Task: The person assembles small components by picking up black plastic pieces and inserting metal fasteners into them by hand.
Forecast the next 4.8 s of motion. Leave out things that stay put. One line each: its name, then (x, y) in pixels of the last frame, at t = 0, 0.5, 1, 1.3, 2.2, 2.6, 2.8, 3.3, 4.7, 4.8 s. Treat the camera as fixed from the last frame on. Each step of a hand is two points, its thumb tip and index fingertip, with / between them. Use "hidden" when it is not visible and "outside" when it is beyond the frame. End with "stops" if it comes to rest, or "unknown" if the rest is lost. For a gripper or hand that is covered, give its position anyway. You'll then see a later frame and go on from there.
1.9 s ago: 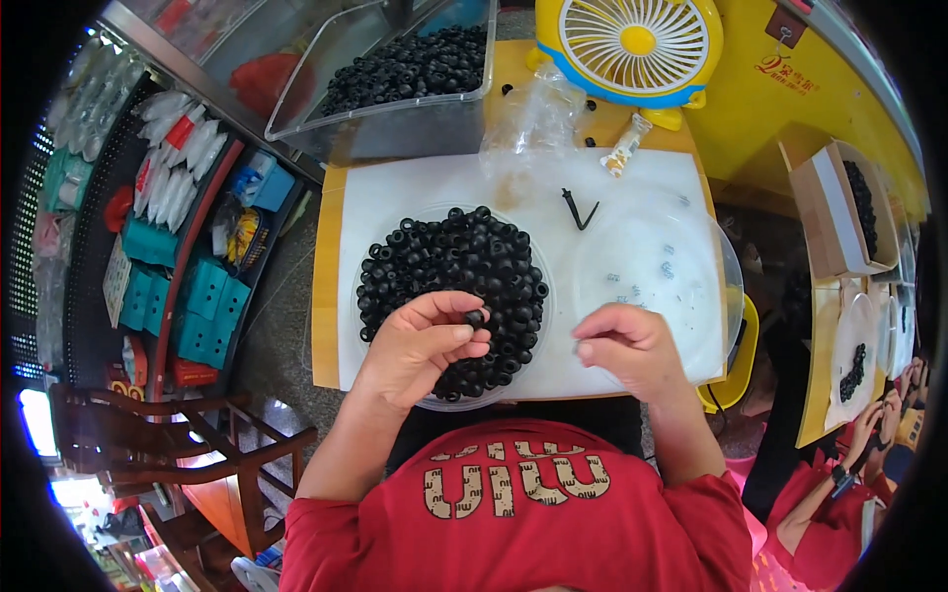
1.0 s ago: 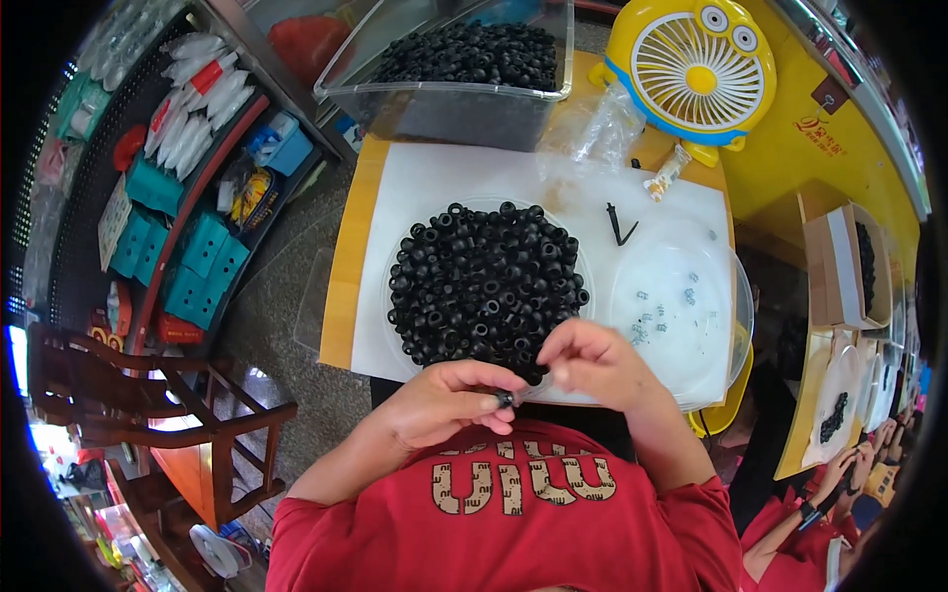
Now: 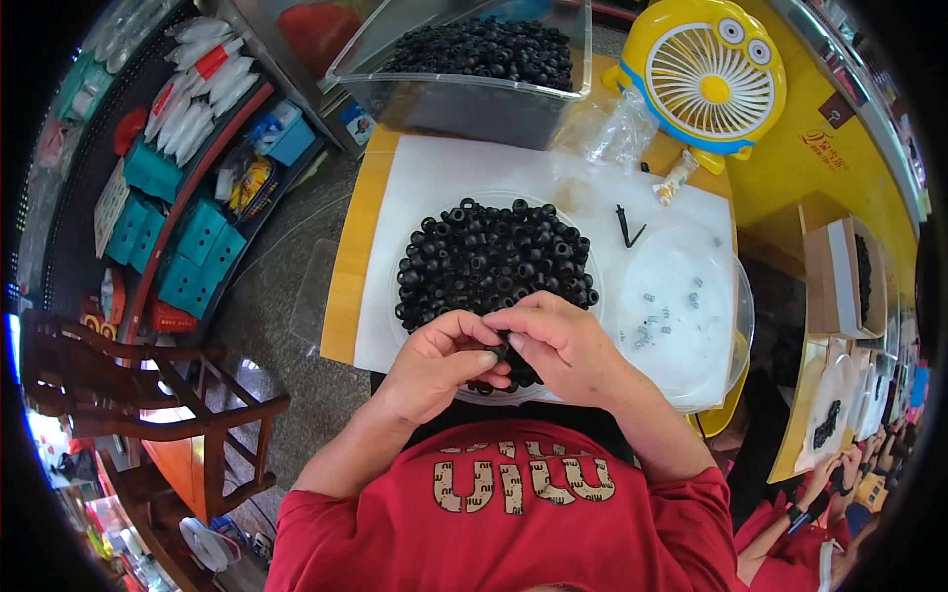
black plastic piece: (498, 352) (533, 352) (535, 359) (536, 361) (535, 350) (542, 344) (540, 352) (540, 355) hidden hidden
left hand: (494, 351)/(495, 335) (537, 355)/(533, 323) (538, 358)/(534, 327) (538, 360)/(536, 327) (536, 346)/(528, 313) (539, 341)/(537, 317) (541, 354)/(546, 350) (546, 356)/(546, 357) (504, 311)/(505, 286) (500, 310)/(502, 283)
right hand: (525, 333)/(501, 312) (555, 344)/(548, 330) (558, 351)/(549, 341) (563, 354)/(556, 341) (552, 344)/(547, 331) (546, 356)/(550, 318) (551, 358)/(555, 324) (550, 372)/(554, 341) (718, 328)/(719, 317) (714, 333)/(716, 322)

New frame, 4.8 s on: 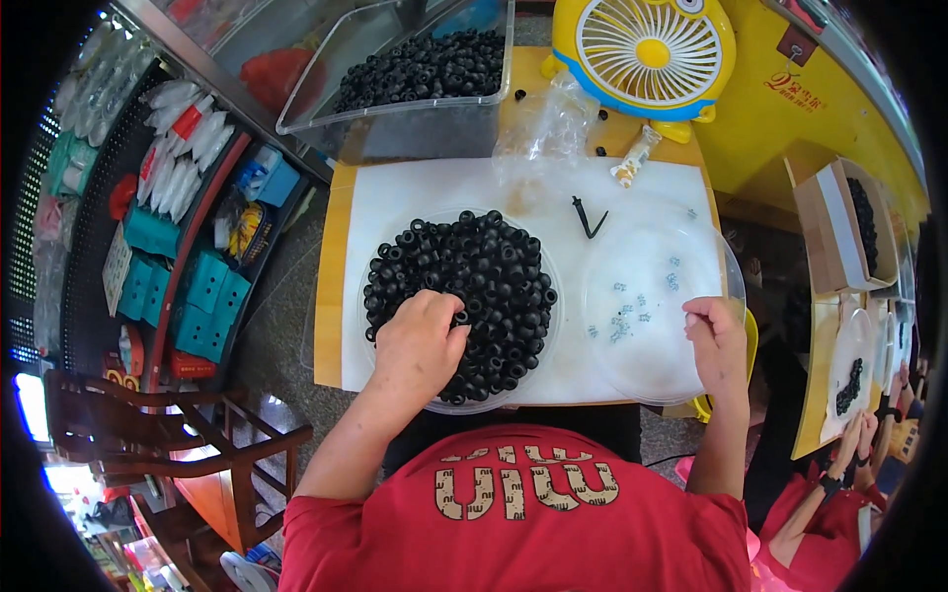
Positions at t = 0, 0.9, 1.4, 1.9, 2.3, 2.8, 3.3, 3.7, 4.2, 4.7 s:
black plastic piece: (461, 317) (486, 354) (504, 380) (437, 398) (425, 387) (466, 362) (487, 360) (494, 362) (493, 351) (492, 363)
small metal spring: (686, 312) (490, 358) (507, 375) (441, 396) (430, 385) hidden hidden hidden hidden hidden
left hand: (464, 324)/(461, 298) (477, 345)/(482, 332) (494, 368)/(501, 357) (430, 390)/(438, 383) (423, 386)/(431, 369) (462, 364)/(461, 328) (483, 359)/(482, 326) (491, 360)/(490, 331) (493, 355)/(501, 337) (497, 363)/(503, 362)
right hand: (700, 315)/(701, 303) (509, 363)/(502, 351) (518, 367)/(519, 354) (465, 306)/(444, 297) (446, 308)/(441, 303) (485, 346)/(477, 341) (508, 349)/(497, 342) (506, 359)/(485, 344) (510, 358)/(504, 324) (514, 369)/(498, 341)

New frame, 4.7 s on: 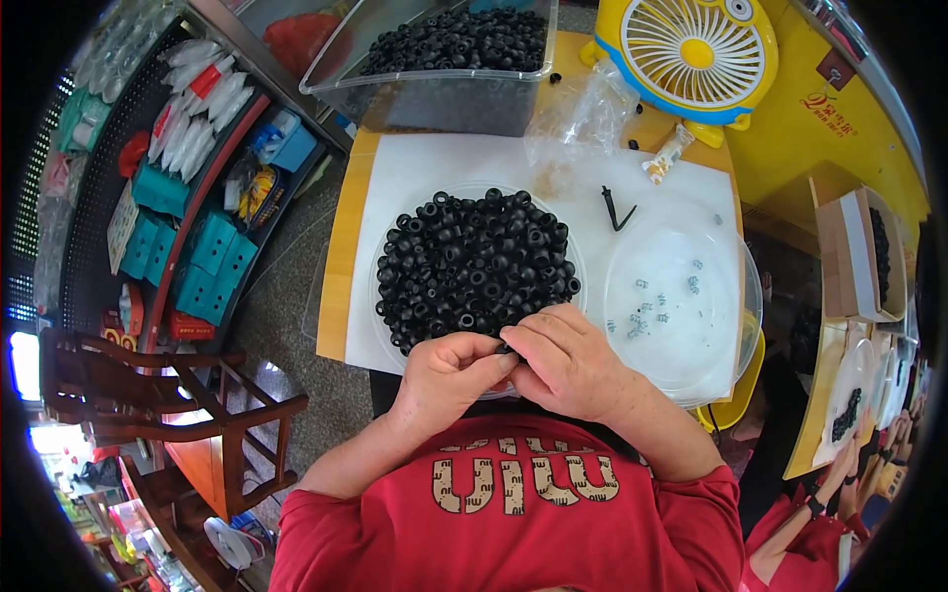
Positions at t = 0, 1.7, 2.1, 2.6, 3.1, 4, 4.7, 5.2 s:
tangled metal springs: hidden hidden hidden (704, 311) (702, 310) (677, 327) (676, 317) (672, 325)
left hand: (510, 350)/(515, 349) (426, 109)/(437, 103) (425, 269)/(439, 256) (441, 299)/(454, 285) (542, 343)/(555, 324) (675, 316)/(672, 315) (673, 314)/(675, 309) (671, 321)/(667, 316)
right hand: (527, 358)/(515, 327) (702, 327)/(704, 299) (669, 331)/(665, 306) (707, 325)/(710, 314) (706, 312)/(708, 301) (683, 333)/(684, 314) (687, 319)/(666, 334) (690, 325)/(673, 333)

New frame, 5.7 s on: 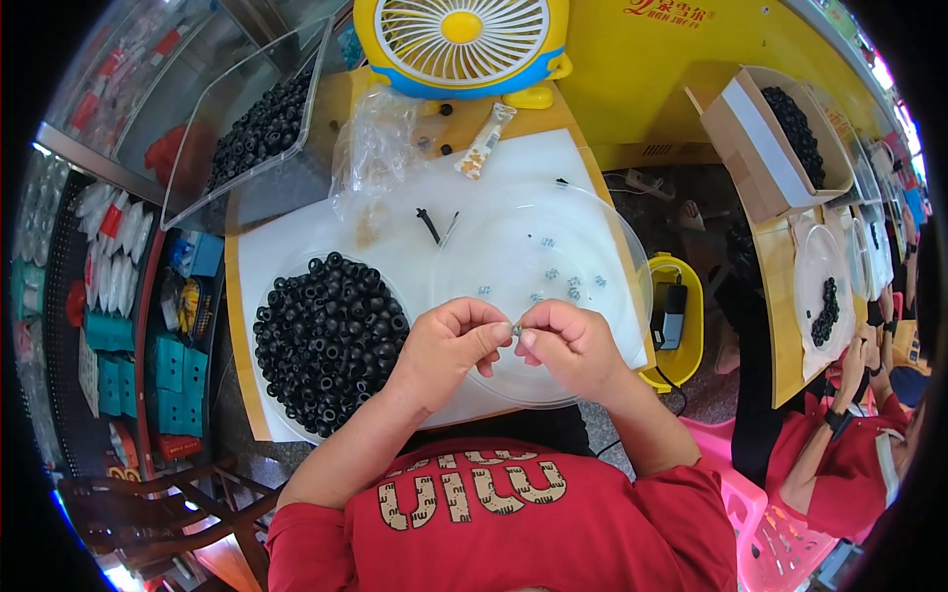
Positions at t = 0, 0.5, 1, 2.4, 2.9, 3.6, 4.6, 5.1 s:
tangled metal springs: (515, 330) (511, 325) (492, 356) (543, 321) (558, 315) (528, 328) (522, 340) (525, 343)
left hand: (510, 323)/(507, 323) (505, 326)/(507, 318) (483, 355)/(490, 343) (532, 318)/(527, 276) (551, 309)/(546, 271) (519, 318)/(508, 282) (517, 330)/(506, 286) (514, 339)/(505, 283)
right hand: (530, 332)/(526, 332) (528, 331)/(523, 312) (504, 346)/(496, 338) (560, 320)/(551, 315) (559, 322)/(561, 313) (542, 339)/(545, 322) (539, 346)/(542, 330) (547, 344)/(529, 348)

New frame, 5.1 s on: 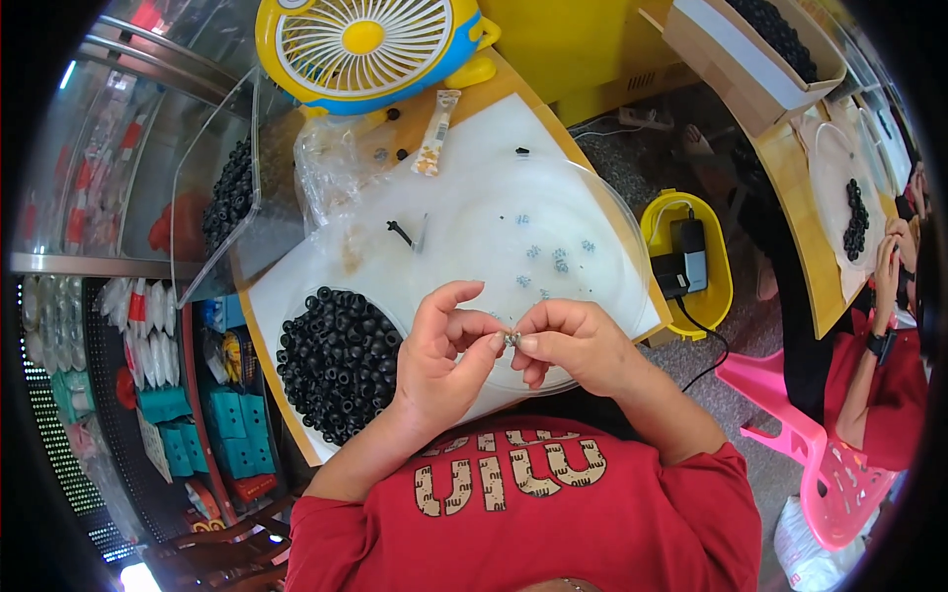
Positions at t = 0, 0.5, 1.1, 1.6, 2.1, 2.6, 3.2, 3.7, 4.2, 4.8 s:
tangled metal springs: (511, 339) (511, 337) (509, 338) (514, 341) (496, 320) (503, 321) (512, 337) (508, 343) (513, 342) (495, 343)
left hand: (500, 337)/(477, 284) (503, 344)/(485, 291) (499, 348)/(492, 293) (513, 348)/(495, 298) (493, 342)/(494, 311) (499, 324)/(497, 311) (507, 345)/(501, 330) (499, 337)/(491, 320) (502, 346)/(487, 325) (488, 338)/(479, 315)
right hand: (532, 336)/(518, 342) (529, 342)/(525, 330) (528, 336)/(520, 332) (532, 332)/(520, 331) (570, 307)/(558, 297) (552, 315)/(543, 307) (529, 332)/(521, 328) (526, 348)/(521, 331) (528, 333)/(520, 349) (547, 336)/(547, 322)

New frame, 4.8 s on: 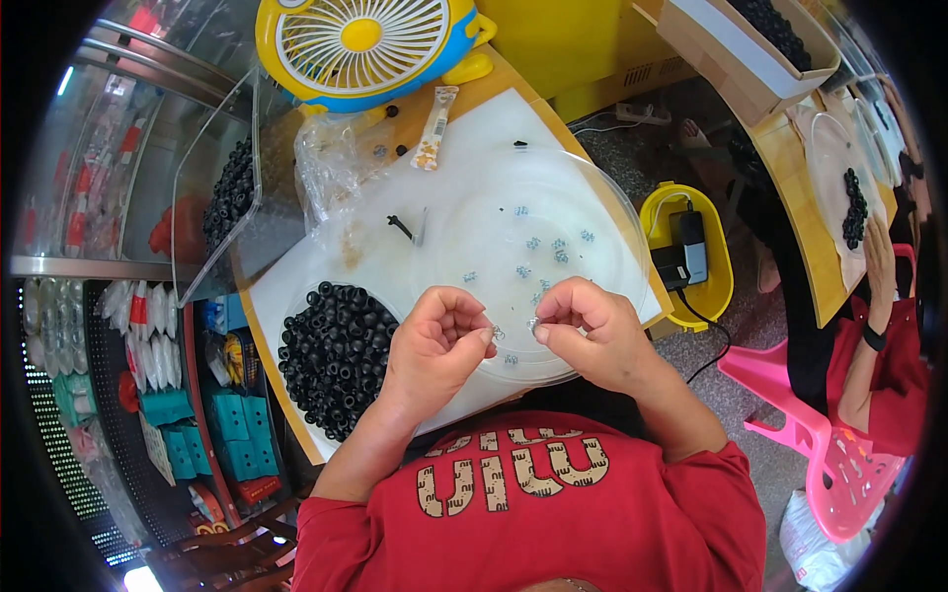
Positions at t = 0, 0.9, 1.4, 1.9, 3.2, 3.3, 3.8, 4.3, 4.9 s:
tangled metal springs: (545, 284) (545, 284) (545, 284) (528, 318) (517, 337) (517, 340) (519, 342) (515, 337) (509, 336)
left hand: (489, 329)/(479, 305) (477, 332)/(483, 310) (531, 315)/(530, 295) (519, 324)/(523, 310) (506, 341)/(500, 316) (506, 340)/(498, 314) stops
right hand: (547, 325)/(547, 311) (596, 294)/(590, 283) (593, 298)/(588, 288) (548, 316)/(541, 308) (541, 334)/(529, 323) (539, 337)/(527, 324) (538, 337)/(523, 326) (528, 341)/(532, 329) (525, 343)/(523, 326)

